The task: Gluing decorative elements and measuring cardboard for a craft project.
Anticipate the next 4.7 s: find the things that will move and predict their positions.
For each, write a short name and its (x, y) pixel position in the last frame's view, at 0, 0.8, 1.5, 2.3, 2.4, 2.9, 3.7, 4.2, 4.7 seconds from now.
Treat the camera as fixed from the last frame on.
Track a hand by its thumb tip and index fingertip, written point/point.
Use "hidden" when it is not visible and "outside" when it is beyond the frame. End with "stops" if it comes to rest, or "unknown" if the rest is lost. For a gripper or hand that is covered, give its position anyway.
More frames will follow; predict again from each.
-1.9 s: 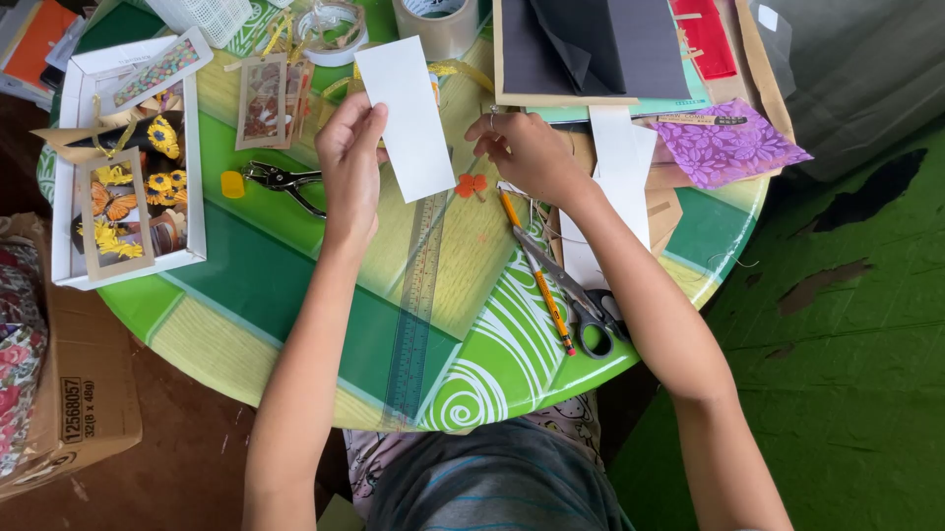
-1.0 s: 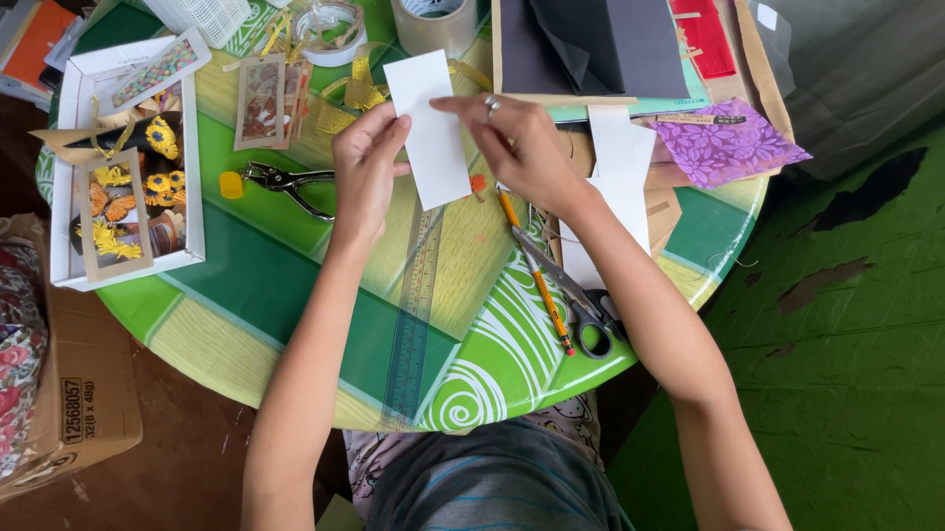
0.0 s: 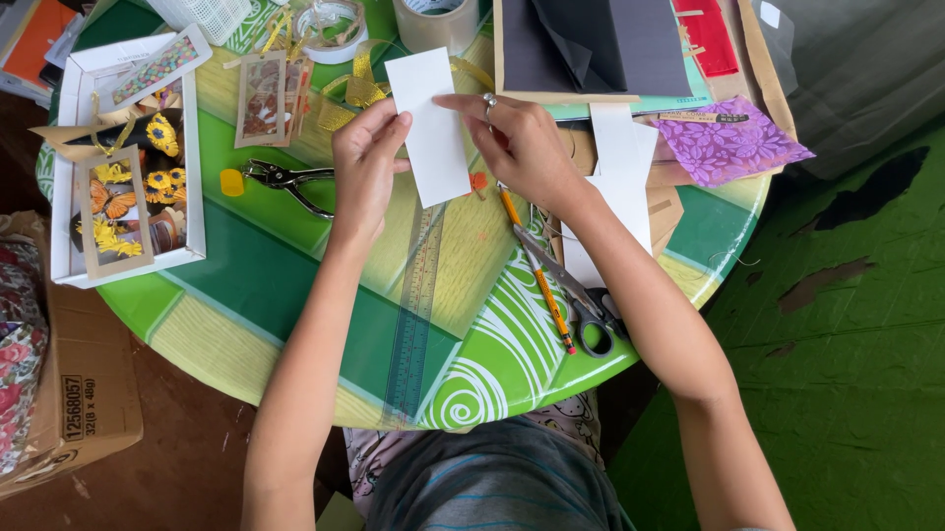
white rectangular card: (428, 127) (399, 114) (447, 144) (445, 135) (445, 135) (445, 137) (466, 160) stops
orange flower decoration: (478, 181) (474, 187) (454, 139) (445, 129) (446, 129) (448, 134) (470, 161) stops
left hand: (408, 114)/(420, 110) (375, 104)/(386, 95) (429, 127)/(443, 118) (438, 130)/(439, 112) (438, 133)/(440, 115) (446, 137)/(443, 118) (468, 159)/(465, 142) stops
right hand: (475, 116)/(440, 103) (474, 199)/(469, 191) (452, 146)/(451, 121) (447, 138)/(449, 121) (449, 140)/(454, 129) (451, 144)/(455, 133) (460, 121)/(478, 124) (457, 124)/(485, 126) (473, 106)/(492, 127)

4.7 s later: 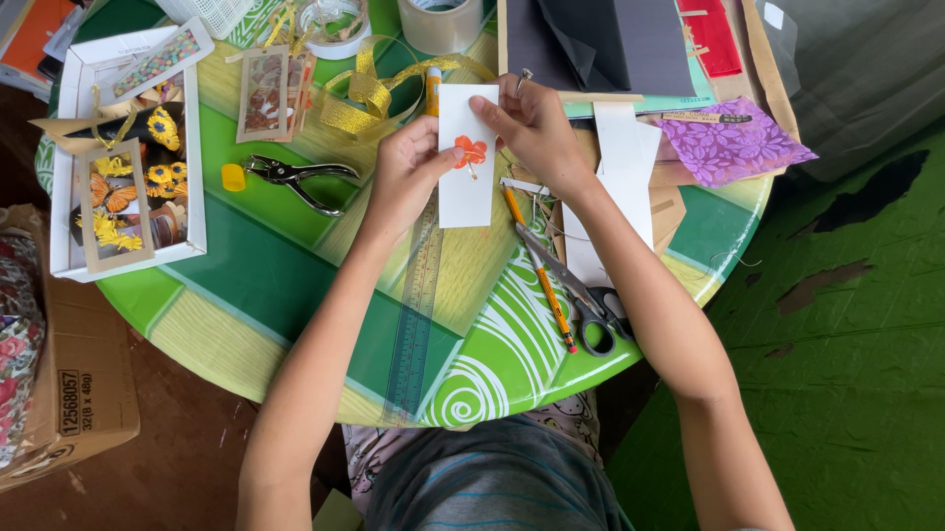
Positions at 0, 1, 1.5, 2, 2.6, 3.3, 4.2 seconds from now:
white rectangular card: (467, 155) (433, 126) (433, 121) (438, 125) (442, 125) stops
orange flower decoration: (468, 152) (438, 126) (444, 142) (447, 143) (446, 130) (449, 126) (453, 115)
left hand: (468, 148)/(466, 139) (433, 124)/(428, 106) (443, 140)/(427, 104) (445, 140)/(432, 110) (438, 124)/(437, 106) (439, 125)/(439, 110) (441, 123)/(441, 124)
right hand: (476, 101)/(494, 122) (460, 133)/(465, 146) (479, 115)/(457, 122) (454, 143)/(461, 132) (456, 128)/(465, 136) (459, 126)/(471, 137) (459, 122)/(478, 136)

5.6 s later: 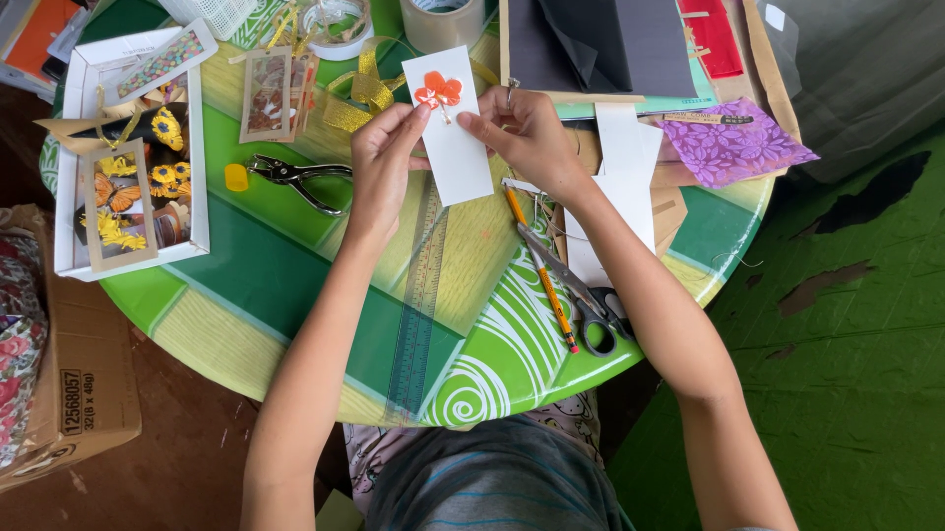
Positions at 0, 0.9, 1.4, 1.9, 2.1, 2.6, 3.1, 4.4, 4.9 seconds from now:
white rectangular card: (447, 127) (444, 124) (468, 98) (463, 97) (460, 101) (464, 115) (465, 119) (446, 126) (463, 111)
orange flower decoration: (439, 91) (449, 104) (474, 70) (459, 111) (457, 114) (456, 127) (468, 132) (451, 132) (464, 111)
left hand: (424, 109)/(435, 123) (439, 121)/(436, 122) (459, 145)/(458, 124) (456, 144)/(454, 119) (448, 125)/(455, 129) (476, 164)/(466, 135) (473, 148)/(469, 137) (453, 123)/(461, 124) (437, 113)/(452, 140)
right hand: (461, 117)/(478, 135) (463, 114)/(464, 129) (488, 85)/(489, 102) (472, 113)/(479, 101) (469, 116)/(478, 104) (464, 113)/(493, 125) (469, 97)/(519, 127) (454, 136)/(460, 131) (472, 114)/(478, 114)

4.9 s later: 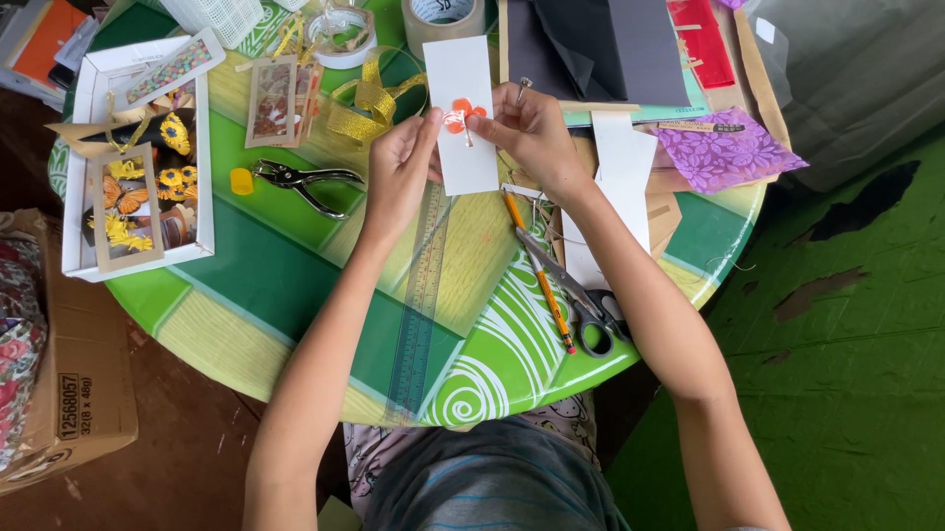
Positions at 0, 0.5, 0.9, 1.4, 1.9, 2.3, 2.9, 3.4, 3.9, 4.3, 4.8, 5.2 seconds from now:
white rectangular card: (462, 117) (463, 120) (462, 126) (461, 126) (461, 123) (463, 112) (471, 103) (474, 95) (477, 101) (469, 101) (470, 98) (468, 87)
orange flower decoration: (464, 117) (461, 119) (458, 123) (458, 120) (459, 116) (462, 106) (467, 94) (469, 85) (474, 89) (465, 95) (466, 89) (465, 81)
left hand: (437, 118)/(451, 144) (450, 137)/(457, 139) (449, 137)/(453, 143) (447, 133)/(450, 144) (446, 128)/(453, 139) (442, 121)/(455, 126) (451, 116)/(459, 120) (461, 122)/(469, 125) (447, 116)/(455, 115) (438, 115)/(448, 117) (450, 116)/(458, 112) (458, 126)/(463, 122)
right hand: (471, 120)/(477, 120) (467, 122)/(483, 128) (470, 123)/(472, 131) (469, 121)/(476, 132) (470, 117)/(474, 130) (474, 106)/(479, 122) (476, 94)/(483, 108) (478, 86)/(483, 103) (485, 91)/(493, 109) (478, 97)/(485, 115) (476, 93)/(481, 111) (477, 83)/(485, 100)

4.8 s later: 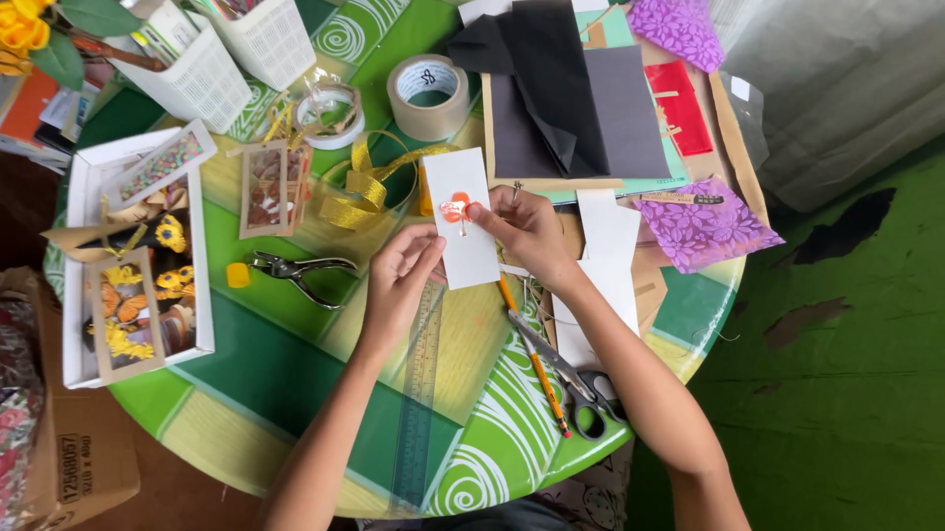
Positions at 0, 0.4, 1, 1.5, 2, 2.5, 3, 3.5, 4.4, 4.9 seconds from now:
white rectangular card: (462, 218) (459, 212) (462, 224) (457, 227) (454, 231) (455, 230) (450, 234) (449, 234) (457, 238) (454, 242)
orange flower decoration: (458, 208) (456, 207) (458, 214) (454, 218) (449, 220) (451, 220) (445, 227) stops
left hand: (444, 241)/(451, 231) (452, 249)/(457, 240) (462, 253)/(467, 247) (458, 247)/(462, 250) (466, 252)/(465, 258) (464, 250)/(461, 251) (437, 235)/(444, 235) (436, 234)/(443, 236) (442, 237)/(448, 243) (437, 239)/(442, 248)
right hand: (467, 212)/(473, 226) (468, 209)/(477, 222) (470, 216)/(476, 228) (468, 221)/(474, 234) (462, 222)/(470, 238) (467, 221)/(474, 237) (459, 227)/(465, 238) (461, 226)/(466, 238) (452, 234)/(458, 243) (449, 235)/(455, 248)

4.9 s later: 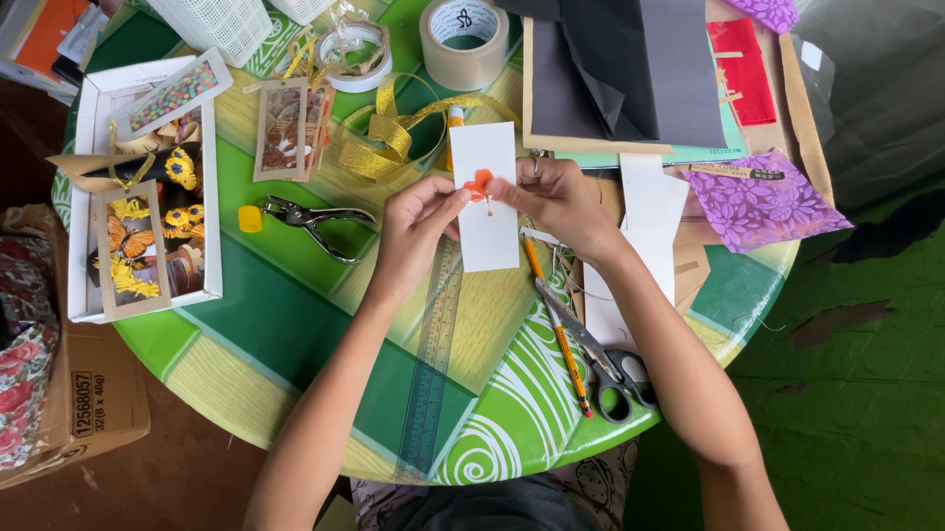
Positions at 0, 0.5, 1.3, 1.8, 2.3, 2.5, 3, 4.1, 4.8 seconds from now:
white rectangular card: (486, 196) (473, 189) (475, 189) (483, 227) stops
orange flower decoration: (481, 184) (473, 181) (477, 183) (483, 217) stops
brown envelope with black sheets: (592, 75) (592, 75) (592, 75) (592, 75) (592, 75) (598, 66) (623, 59) (608, 40) (599, 73)
left hand: (467, 192)/(472, 203) (458, 185)/(461, 194) (462, 187)/(464, 191) (473, 217)/(471, 224) (462, 206)/(457, 220) (461, 202)/(456, 212) (462, 200)/(462, 205) (464, 211)/(467, 204) (482, 235)/(472, 207)
right hand: (482, 188)/(486, 204) (516, 174)/(505, 177) (510, 185)/(497, 181) (542, 153)/(542, 142) (537, 179)/(581, 93) (554, 145)/(575, 103) (649, 100)/(639, 104) (625, 101)/(626, 102) (515, 181)/(507, 153)

